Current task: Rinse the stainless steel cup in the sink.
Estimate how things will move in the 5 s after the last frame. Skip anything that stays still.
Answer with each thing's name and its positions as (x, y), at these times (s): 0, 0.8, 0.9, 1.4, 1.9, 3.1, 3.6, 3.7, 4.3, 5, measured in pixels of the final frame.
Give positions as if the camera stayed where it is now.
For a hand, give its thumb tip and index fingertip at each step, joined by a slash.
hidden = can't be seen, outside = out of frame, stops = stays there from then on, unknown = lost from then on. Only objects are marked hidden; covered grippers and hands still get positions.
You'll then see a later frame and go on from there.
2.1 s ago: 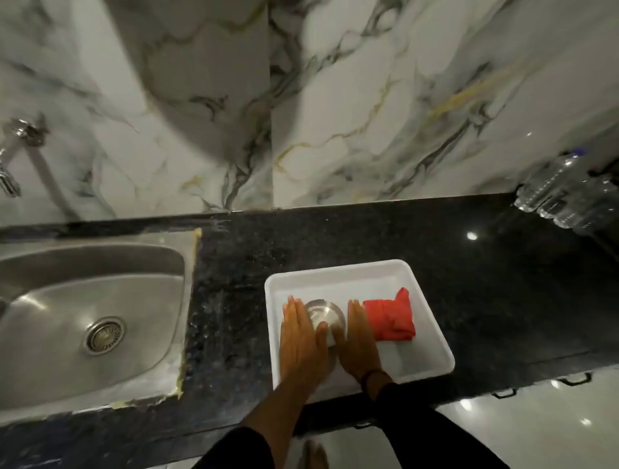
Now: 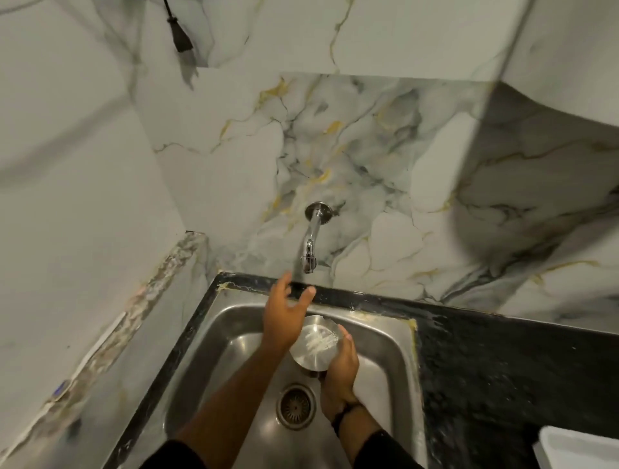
stainless steel cup: (315, 343) (310, 325) (308, 329) (312, 329) (304, 343) (312, 330) (309, 314) (309, 314) (317, 326) (452, 448)
left hand: (315, 284)/(294, 273) (317, 265)/(313, 258) (318, 264)/(313, 258) (317, 263)/(312, 257) (317, 262)/(312, 255) (322, 260)/(307, 261) (324, 258)/(299, 258) (325, 258)/(298, 258) (324, 256)/(304, 259) (429, 414)/(434, 400)
right hand: (341, 325)/(333, 316) (331, 313)/(322, 311) (328, 316)/(319, 314) (331, 319)/(324, 315) (324, 331)/(318, 328) (339, 320)/(331, 312) (310, 318)/(308, 309) (304, 319)/(303, 311) (310, 335)/(306, 322) (496, 442)/(472, 426)

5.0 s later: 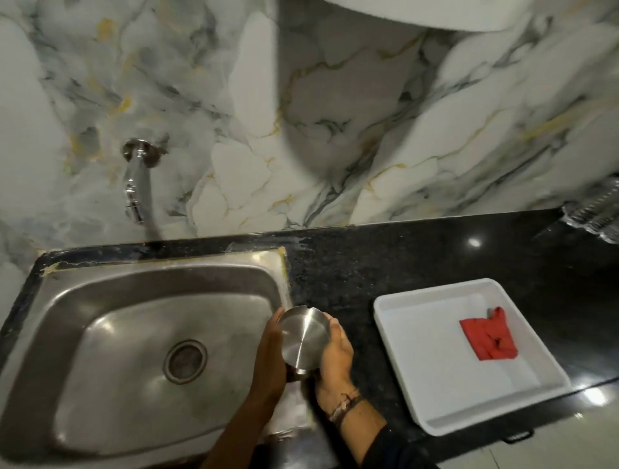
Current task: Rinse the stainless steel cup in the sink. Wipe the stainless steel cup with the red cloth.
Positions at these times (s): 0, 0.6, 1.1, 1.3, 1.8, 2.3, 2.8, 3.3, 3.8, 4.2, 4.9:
stainless steel cup: (304, 338) (425, 354) (423, 351) (413, 352) (284, 346) (143, 359) (151, 338) (152, 317) (143, 310) (140, 337) (135, 322)
red cloth: (488, 336) (473, 335) (464, 340) (468, 335) (328, 295) (151, 364) (178, 351) (154, 343) (170, 329) (158, 312) (177, 291)
left hand: (280, 319)/(287, 307) (402, 341)/(401, 328) (398, 342)/(402, 327) (385, 346)/(392, 328) (237, 345)/(245, 323) (115, 336)/(140, 323) (132, 312)/(155, 303) (122, 311)/(145, 299) (115, 299)/(134, 283) (115, 308)/(139, 294) (110, 305)/(133, 306)
right hand: (335, 320)/(319, 316) (511, 324)/(515, 318) (493, 326)/(497, 334) (490, 334)/(484, 331) (313, 306)/(305, 298) (138, 392)/(115, 394) (154, 340)/(161, 334) (135, 350)/(127, 335) (153, 338)/(158, 334) (139, 319)/(136, 316) (164, 306)/(147, 289)

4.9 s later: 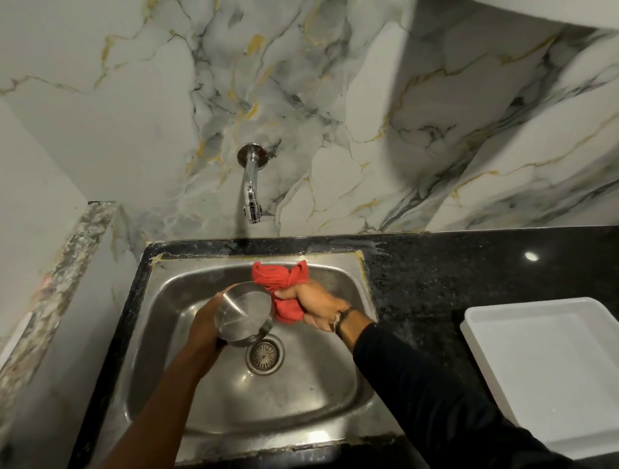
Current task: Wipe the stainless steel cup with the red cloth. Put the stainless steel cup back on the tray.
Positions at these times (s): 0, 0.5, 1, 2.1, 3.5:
stainless steel cup: (244, 313) (243, 299) (244, 292) (485, 372) (549, 364)
red cloth: (281, 287) (279, 287) (279, 297) (615, 367) outside
left hand: (224, 295)/(241, 298) (215, 303)/(222, 296) (229, 300)/(221, 293) (464, 362)/(457, 350) (528, 356)/(520, 351)
right hand: (275, 300)/(262, 284) (272, 302)/(263, 282) (268, 310)/(259, 299) (617, 358)/(602, 350) (576, 362)/(552, 347)

